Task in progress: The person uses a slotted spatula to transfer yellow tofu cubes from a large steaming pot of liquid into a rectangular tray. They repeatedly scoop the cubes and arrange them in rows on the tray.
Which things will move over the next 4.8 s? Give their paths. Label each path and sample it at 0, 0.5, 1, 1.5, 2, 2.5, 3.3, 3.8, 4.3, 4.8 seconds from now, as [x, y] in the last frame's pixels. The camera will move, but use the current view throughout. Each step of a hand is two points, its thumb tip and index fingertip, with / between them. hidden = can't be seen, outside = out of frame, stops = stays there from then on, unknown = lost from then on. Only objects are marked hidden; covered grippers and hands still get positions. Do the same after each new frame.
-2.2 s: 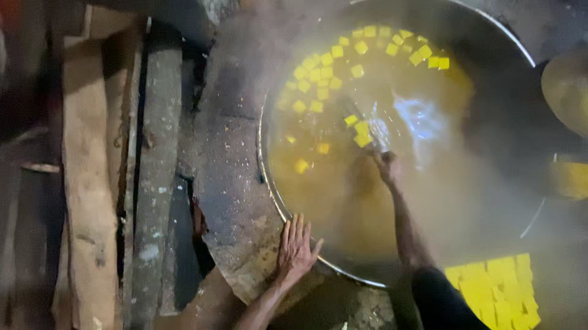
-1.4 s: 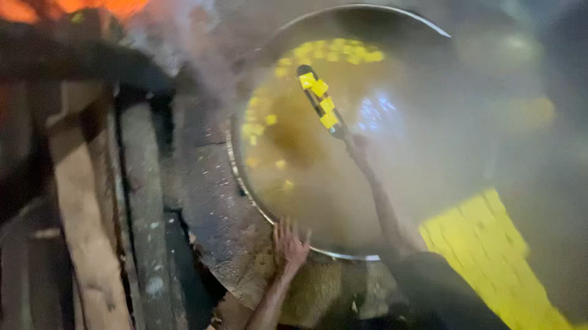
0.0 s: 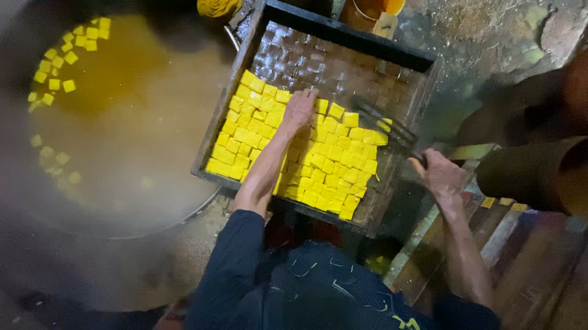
slotted metal spatula: [393, 131] [362, 120] [195, 129] [144, 168] [115, 173] [120, 106] [101, 71] [152, 137] [420, 143] [445, 134]
scoop of yellow tofu cubes: hidden hidden hidden hidden hidden [103, 102] [68, 65] [122, 128] [395, 115] [376, 127]
left hand: [311, 105]/[316, 88] [220, 173]/[214, 163] [170, 218]/[156, 215] [164, 234]/[153, 233] [167, 238]/[158, 237] [177, 239]/[170, 238] [181, 230]/[169, 227] [179, 241]/[168, 238] [211, 192]/[205, 186] [361, 136]/[362, 121]
right hand: [410, 159]/[425, 157] [392, 145]/[396, 137] [233, 157]/[232, 150] [159, 168]/[173, 160] [128, 168]/[148, 163] [145, 116]/[150, 112] [120, 72]/[132, 69] [187, 146]/[201, 148] [442, 171]/[454, 168] [470, 165]/[486, 162]

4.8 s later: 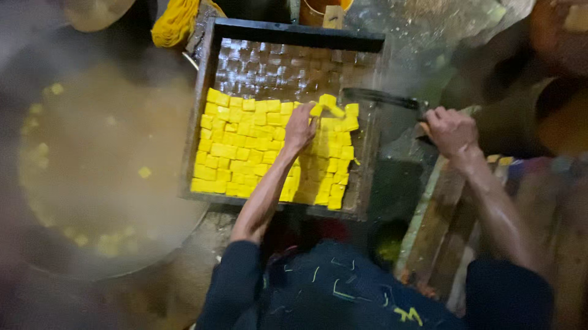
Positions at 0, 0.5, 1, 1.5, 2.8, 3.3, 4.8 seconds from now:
slotted metal spatula: [390, 100] [402, 103] [391, 87] [151, 223] [101, 211] [100, 206] [250, 82]
scoop of yellow tofu cubes: [327, 106] [343, 108] hidden hidden hidden hidden hidden
scoop of yellow tofu cubes: hidden hidden hidden hidden [90, 211] [90, 205] [230, 93]
left hand: [315, 118]/[313, 104] [336, 111]/[345, 102] [315, 139]/[316, 124] [134, 256]/[120, 260] [120, 267]/[106, 268] [117, 269]/[102, 270] [181, 215]/[163, 212]
right hand: [420, 126]/[434, 120] [433, 129]/[444, 124] [419, 114]/[431, 116] [179, 213]/[190, 202] [119, 211]/[130, 208] [115, 209]/[126, 206] [278, 104]/[288, 99]

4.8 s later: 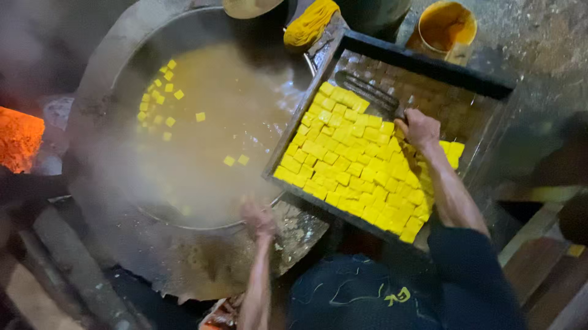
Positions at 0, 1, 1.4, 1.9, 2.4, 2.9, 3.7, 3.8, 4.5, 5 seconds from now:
slotted metal spatula: [374, 94] [206, 168] [177, 190] [162, 174] [154, 126] [376, 156] [432, 291] [436, 291] [239, 175] [199, 205]
yellow tofu cube: hidden hidden hidden [133, 161] [119, 103] [365, 108] hidden hidden hidden hidden
left hand: [266, 200]/[251, 191] [197, 224]/[179, 225] [188, 226]/[173, 227] [187, 227]/[168, 227] [194, 221]/[177, 221] [196, 230]/[177, 233] [225, 191]/[209, 191] [225, 197]/[209, 196] [199, 237]/[182, 236] [189, 245]/[171, 244]
right hand: [395, 122]/[407, 120] [244, 179]/[249, 181] [191, 194]/[205, 193] [182, 184]/[190, 185] [182, 143]/[192, 147] [384, 204]/[394, 202] [416, 309]/[406, 322] [417, 316]/[410, 325] [273, 198]/[278, 195] [200, 209]/[208, 204]

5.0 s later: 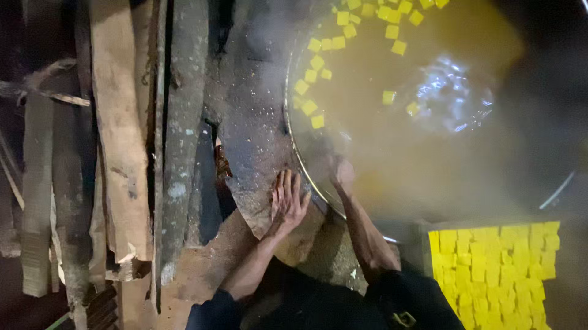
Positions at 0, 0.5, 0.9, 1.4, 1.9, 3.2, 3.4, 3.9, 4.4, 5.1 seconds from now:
slotted metal spatula: [329, 147] [343, 114] [382, 100] [376, 104] [423, 41] [586, 325] outside outside outside outside
scoop of yellow tofu cubes: hidden [340, 95] [382, 94] [375, 99] [427, 28] [557, 302] [563, 322] outside outside outside
left hand: [308, 192]/[296, 173] [308, 189]/[297, 170] [308, 186]/[296, 168] [307, 186]/[296, 167] [313, 187]/[304, 168] [431, 272]/[441, 256] [459, 266]/[468, 253] [548, 231]/[569, 222] [548, 260]/[560, 252] [543, 321]/[563, 316]
right hand: [327, 153]/[335, 153] [349, 142]/[352, 145] [383, 133]/[385, 135] [384, 111]/[385, 115] [373, 64]/[373, 69] outside outside outside outside outside

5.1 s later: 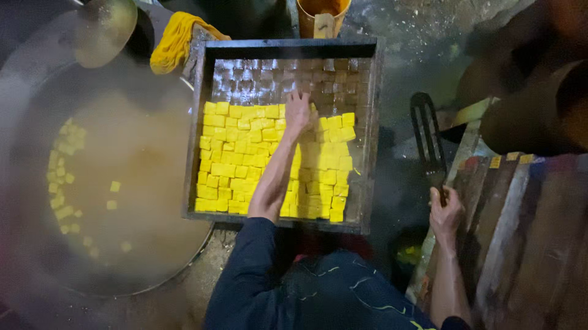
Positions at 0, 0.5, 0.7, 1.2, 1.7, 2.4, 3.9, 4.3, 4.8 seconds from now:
slotted metal spatula: [429, 145] [426, 146] [424, 145] [447, 164] [168, 177] [105, 221] [84, 246] [76, 226] [264, 148]
scoop of yellow tofu cubes: hidden hidden hidden hidden hidden hidden [84, 238] [81, 213] [261, 133]
left hand: [315, 110]/[308, 95] [312, 102]/[310, 95] [313, 108]/[316, 103] [234, 113]/[227, 104] [151, 289]/[140, 291] [144, 299]/[131, 302] [145, 299]/[137, 299] [159, 292]/[147, 295] [149, 280]/[136, 278]
right hand: [435, 191]/[441, 187] [433, 194]/[435, 192] [434, 189]/[436, 187] [452, 203]/[459, 207] [212, 199]/[213, 195] [118, 221]/[127, 216] [106, 246]/[116, 244] [111, 231]/[123, 229] [289, 174]/[303, 166]

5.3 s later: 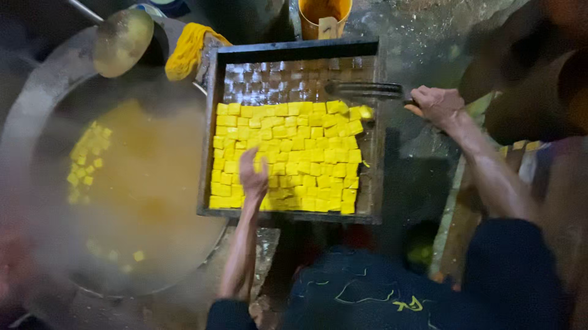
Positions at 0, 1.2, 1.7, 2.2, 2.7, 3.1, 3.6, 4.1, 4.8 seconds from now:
slotted metal spatula: [372, 92] [429, 243] [447, 231] [295, 127] [178, 253] [138, 265] [121, 215] [109, 172] [86, 175]
scoop of yellow tofu cubes: [347, 109] [359, 107] [357, 109] hidden hidden hidden hidden hidden hidden
scoop of yellow tofu cubes: hidden hidden hidden hidden [125, 262] [125, 262] [123, 212] [108, 171] [81, 168]
left hand: [263, 158]/[256, 148] [364, 109]/[363, 102] [365, 131]/[375, 114] [179, 250]/[171, 241] [160, 288]/[150, 290] [167, 292]/[152, 293] [163, 291]/[151, 295] [170, 289]/[158, 291] [173, 282]/[162, 283]
right hand: [408, 107]/[421, 96] [434, 258]/[435, 272] [448, 248]/[452, 263] [318, 162]/[322, 159] [194, 251]/[203, 242] [147, 270]/[158, 269] [146, 219]/[153, 221] [125, 176]/[134, 174] [120, 179]/[133, 175]

